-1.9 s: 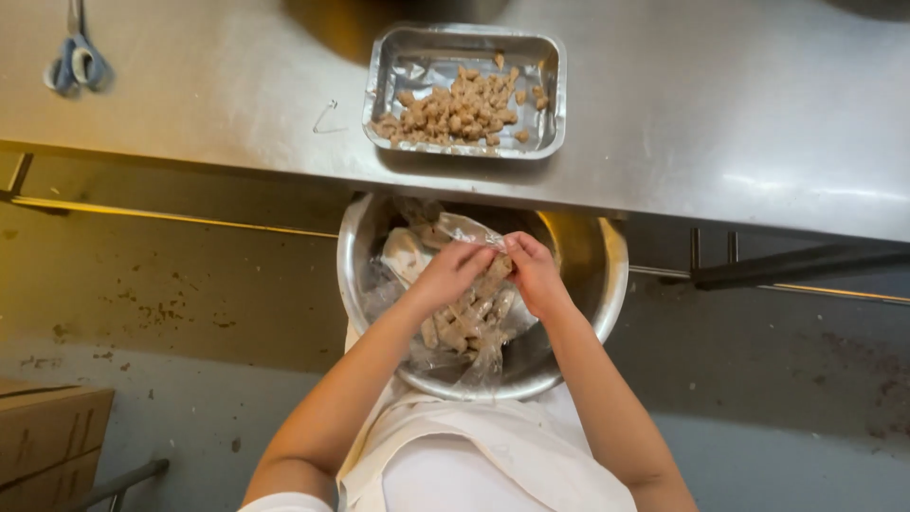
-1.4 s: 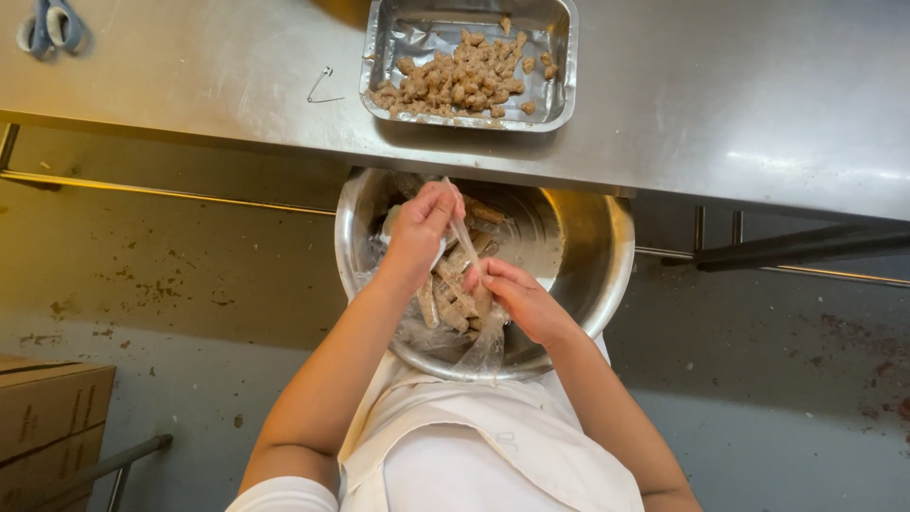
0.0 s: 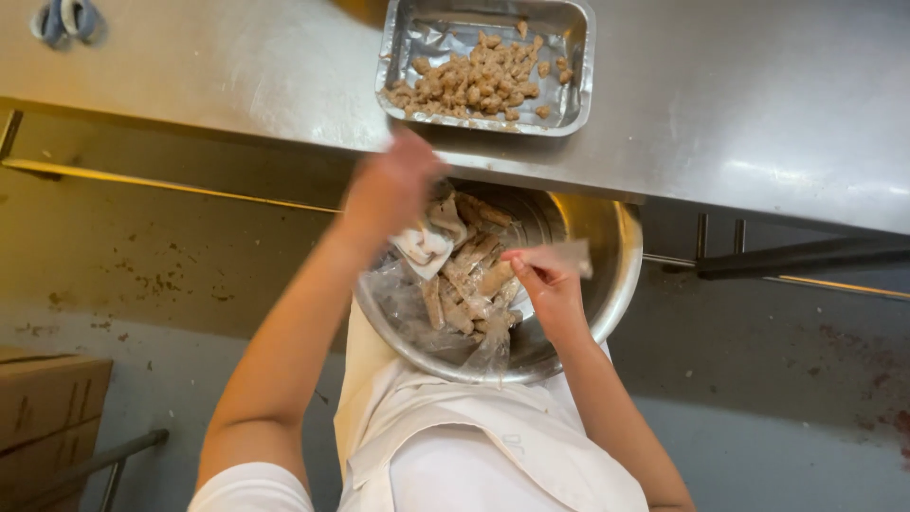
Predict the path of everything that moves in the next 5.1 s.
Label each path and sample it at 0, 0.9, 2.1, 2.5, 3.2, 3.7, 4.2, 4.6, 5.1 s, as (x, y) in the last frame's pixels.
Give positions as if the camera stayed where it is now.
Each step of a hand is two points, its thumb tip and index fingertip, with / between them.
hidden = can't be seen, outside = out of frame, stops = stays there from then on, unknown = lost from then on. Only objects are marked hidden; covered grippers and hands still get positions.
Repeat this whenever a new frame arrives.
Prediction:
white cloth: (427, 242) (427, 242) (427, 242) (501, 265) (451, 257) (428, 259) stops
small plastic packet of brown food: (498, 276) (488, 273) (501, 294) (508, 289) (475, 212) hidden hidden hidden hidden
small plastic packet of brown food: hidden hidden hidden hidden hidden (492, 215) (493, 286) (498, 289) (546, 272)
left hand: (419, 167)/(431, 168) (491, 246)/(495, 251) (494, 254)/(498, 248) (486, 260)/(495, 246) (448, 269)/(458, 242) (461, 229)/(465, 215) (488, 206)/(490, 213) (487, 263)/(511, 248) (499, 223)/(499, 215)
right hand: (511, 258)/(505, 255) (492, 271)/(493, 263) (502, 273)/(492, 275) (507, 268)/(498, 264) (477, 204)/(470, 192) (500, 218)/(502, 212) (502, 259)/(489, 268) (502, 268)/(493, 283) (554, 278)/(547, 293)

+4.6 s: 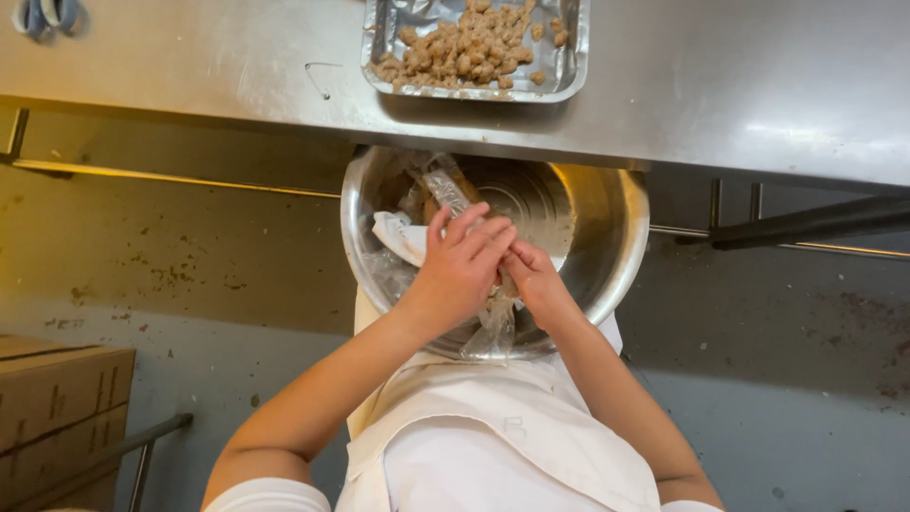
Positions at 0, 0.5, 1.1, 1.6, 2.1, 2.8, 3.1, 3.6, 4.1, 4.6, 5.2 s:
white cloth: (404, 238) (404, 238) (404, 238) (404, 238) (404, 238) (404, 238) (404, 238) (404, 238) (404, 238) (404, 238) (440, 257)
small plastic packet of brown food: (498, 270) (545, 251) (489, 238) (481, 263) (496, 257) (499, 262) (497, 271) (501, 267) (508, 282) (501, 272) (524, 286)
left hand: (484, 245)/(507, 228) (495, 203)/(494, 195) (486, 244)/(482, 215) (476, 244)/(485, 240) (484, 250)/(494, 234) (453, 58)/(464, 9) (525, 120)/(511, 59) (450, 238)/(448, 184) (508, 283)/(503, 284) (500, 268)/(504, 266) (486, 268)/(487, 258)
right hand: (502, 249)/(493, 265) (553, 256)/(547, 272) (507, 243)/(503, 244) (490, 263)/(485, 253) (512, 258)/(510, 250) (522, 271)/(520, 271) (518, 269)/(516, 271) (522, 264)/(523, 257) (515, 278)/(512, 267) (508, 273)/(505, 263) (527, 267)/(516, 267)

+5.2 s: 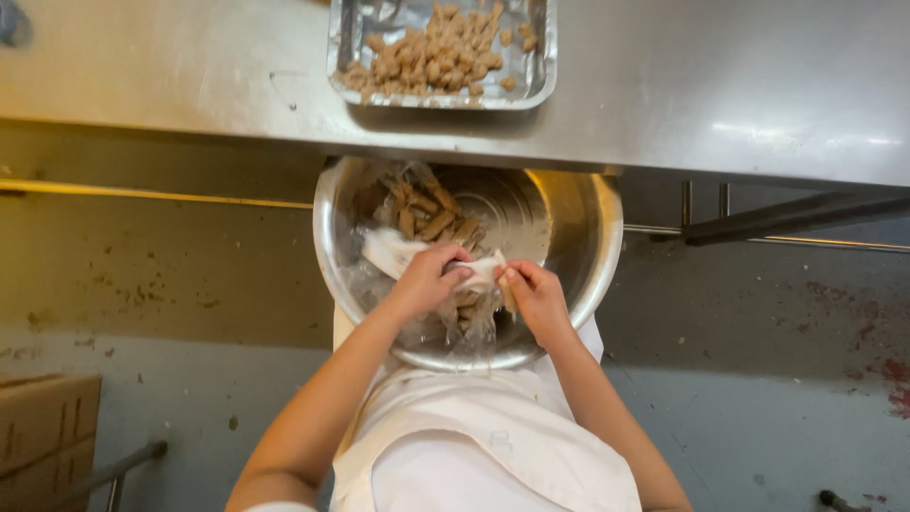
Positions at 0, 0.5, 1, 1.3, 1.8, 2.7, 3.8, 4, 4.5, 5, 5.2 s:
white cloth: (419, 262) (444, 242) (405, 222) stops
open safety pin: (283, 88) (283, 88) (283, 88) (283, 88) (283, 88) (283, 88) (283, 88) (284, 96) (286, 80) (289, 64) (293, 71)
small plastic packet of brown food: (505, 289) (459, 282) hidden hidden hidden hidden hidden hidden hidden hidden hidden
small plastic packet of brown food: hidden hidden (481, 302) (494, 254) (490, 289) (653, 307) (437, 300) (458, 268) (483, 250) (469, 263) (473, 263)
left hand: (467, 272)/(468, 262) (439, 214)/(439, 212) (417, 121)/(387, 57) (491, 232)/(497, 215) (440, 176)/(451, 179) (488, 114)/(490, 113) (307, 111)/(289, 69) (302, 127)/(284, 91) (467, 235)/(484, 233) (287, 79)/(286, 61) (452, 232)/(453, 219)
right hand: (507, 270)/(497, 270) (468, 262)/(461, 261) (493, 292)/(483, 289) (502, 236)/(490, 240) (496, 271)/(486, 287) (653, 295)/(636, 308) (455, 277)/(452, 274) (490, 253)/(483, 251) (502, 233)/(498, 232) (498, 257)/(493, 255) (492, 262)/(490, 257)

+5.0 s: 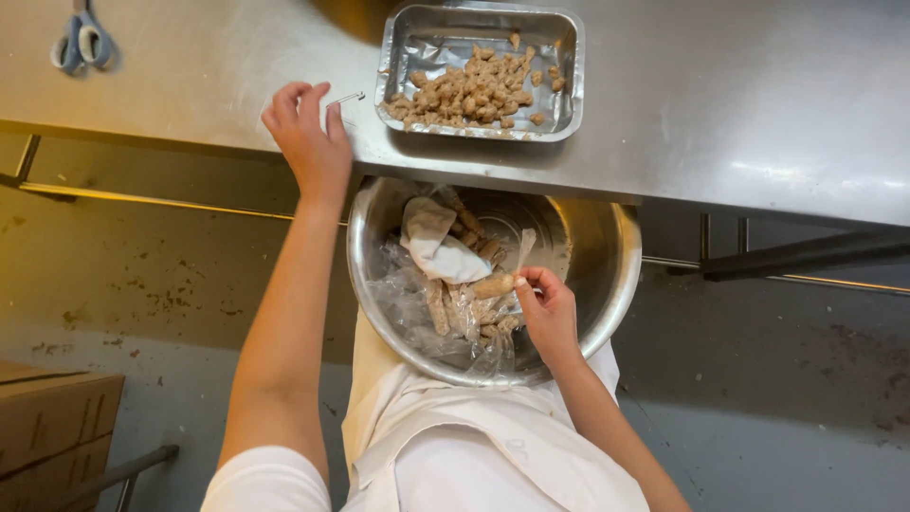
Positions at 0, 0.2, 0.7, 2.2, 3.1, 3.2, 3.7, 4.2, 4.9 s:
small plastic packet of brown food: (492, 287) (495, 287) (496, 298) (483, 322) (489, 275) (490, 270) (494, 240) stops
small plastic packet of brown food: hidden hidden hidden hidden (472, 259) (480, 264) (496, 305) (504, 296) (481, 265)
left hand: (336, 113)/(337, 98) (477, 257)/(479, 244) (490, 297)/(488, 293) (458, 269)/(466, 258) (471, 228)/(465, 208) (478, 222)/(477, 208) (435, 204)/(444, 190) (495, 291)/(494, 282) (483, 259)/(484, 249)
right hand: (519, 282)/(515, 280) (513, 287)/(511, 283) (504, 296)/(509, 288) (485, 295)/(476, 288) (481, 231)/(470, 232) (481, 238)/(466, 240) (494, 276)/(481, 289) (509, 289)/(506, 297) (487, 270)/(486, 278)

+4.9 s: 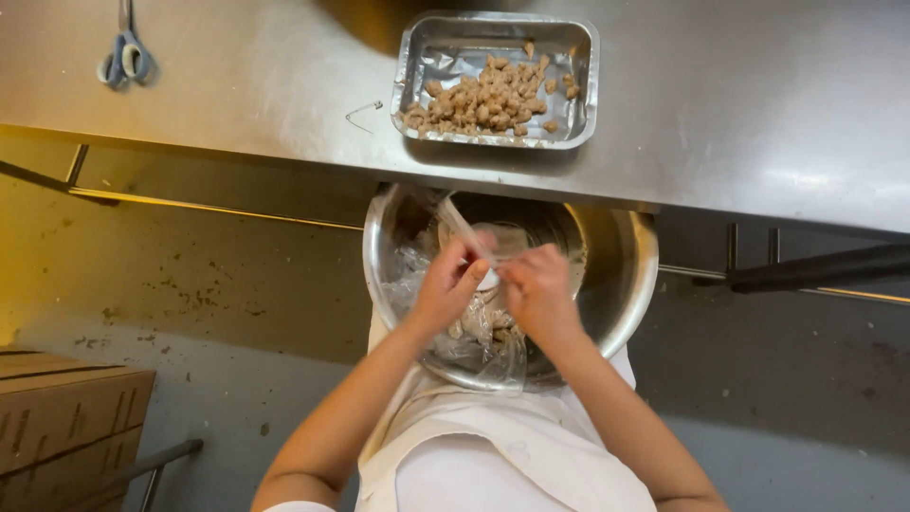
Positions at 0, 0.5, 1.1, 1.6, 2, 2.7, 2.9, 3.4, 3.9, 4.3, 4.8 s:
white cloth: (481, 263) (481, 263) (481, 263) (481, 263) (481, 263) (490, 256) (468, 253) (440, 247) stops
small plastic packet of brown food: (492, 266) (491, 283) (504, 289) (496, 301) (509, 300) (497, 304) (533, 253) hidden hidden hidden hidden
small plastic packet of brown food: hidden hidden hidden hidden hidden hidden hidden (523, 344) (512, 317) (517, 297) (581, 287)
left hand: (494, 260)/(496, 250) (494, 254)/(497, 250) (498, 283)/(499, 283) (496, 286)/(499, 279) (501, 250)/(503, 244) (490, 243)/(491, 250) (481, 244)/(463, 205) (452, 140)/(452, 75) (502, 219)/(511, 234) (514, 279)/(533, 259) (495, 201)/(494, 190)
right hand: (498, 271)/(498, 279) (495, 274)/(495, 267) (508, 283)/(505, 281) (501, 284)/(507, 274) (514, 272)/(500, 272) (505, 277)/(497, 276) (537, 251)/(526, 251) (523, 328)/(516, 331) (520, 284)/(515, 296) (523, 287)/(515, 303) (588, 294)/(578, 310)

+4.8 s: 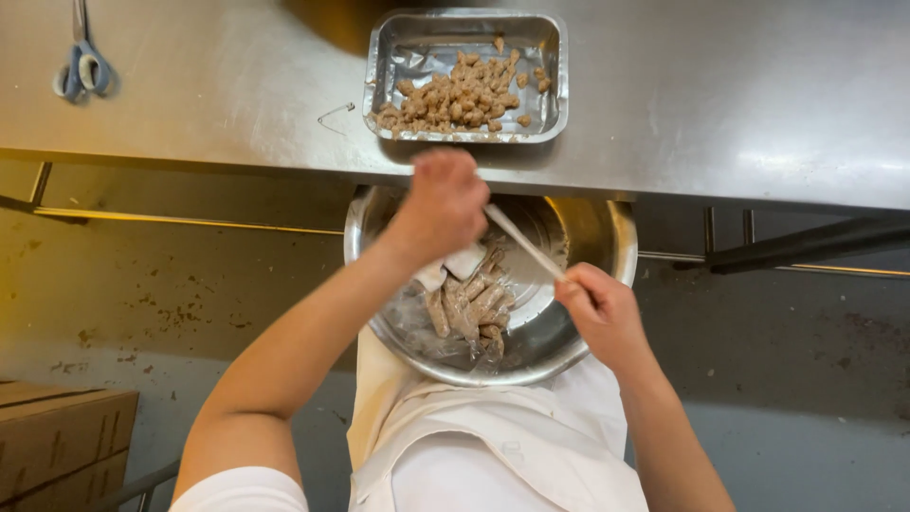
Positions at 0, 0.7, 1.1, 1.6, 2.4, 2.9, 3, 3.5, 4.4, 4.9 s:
white cloth: (449, 266) (449, 266) (449, 266) (449, 266) (502, 258) (441, 250) (421, 240) (403, 226) stops
small plastic packet of brown food: (560, 279) (488, 267) (489, 274) (485, 302) (514, 289) (468, 282) (447, 289) hidden hidden hidden
small plastic packet of brown food: hidden hidden hidden hidden hidden hidden hidden (466, 301) (491, 305) (470, 280)
left hand: (471, 198)/(468, 188) (484, 261)/(493, 264) (490, 274)/(489, 265) (483, 300)/(481, 294) (494, 263)/(489, 254) (438, 238)/(443, 236) (426, 235)/(428, 233) (395, 215)/(402, 197) (428, 209)/(433, 190) (468, 256)/(483, 277)
right hand: (567, 285)/(558, 302) (507, 245)/(501, 246) (495, 272)/(495, 265) (491, 300)/(493, 290) (503, 267)/(501, 274) (458, 273)/(450, 272) (453, 278)/(447, 282) (473, 325)/(460, 315) (491, 276)/(483, 288) (475, 280)/(453, 281)

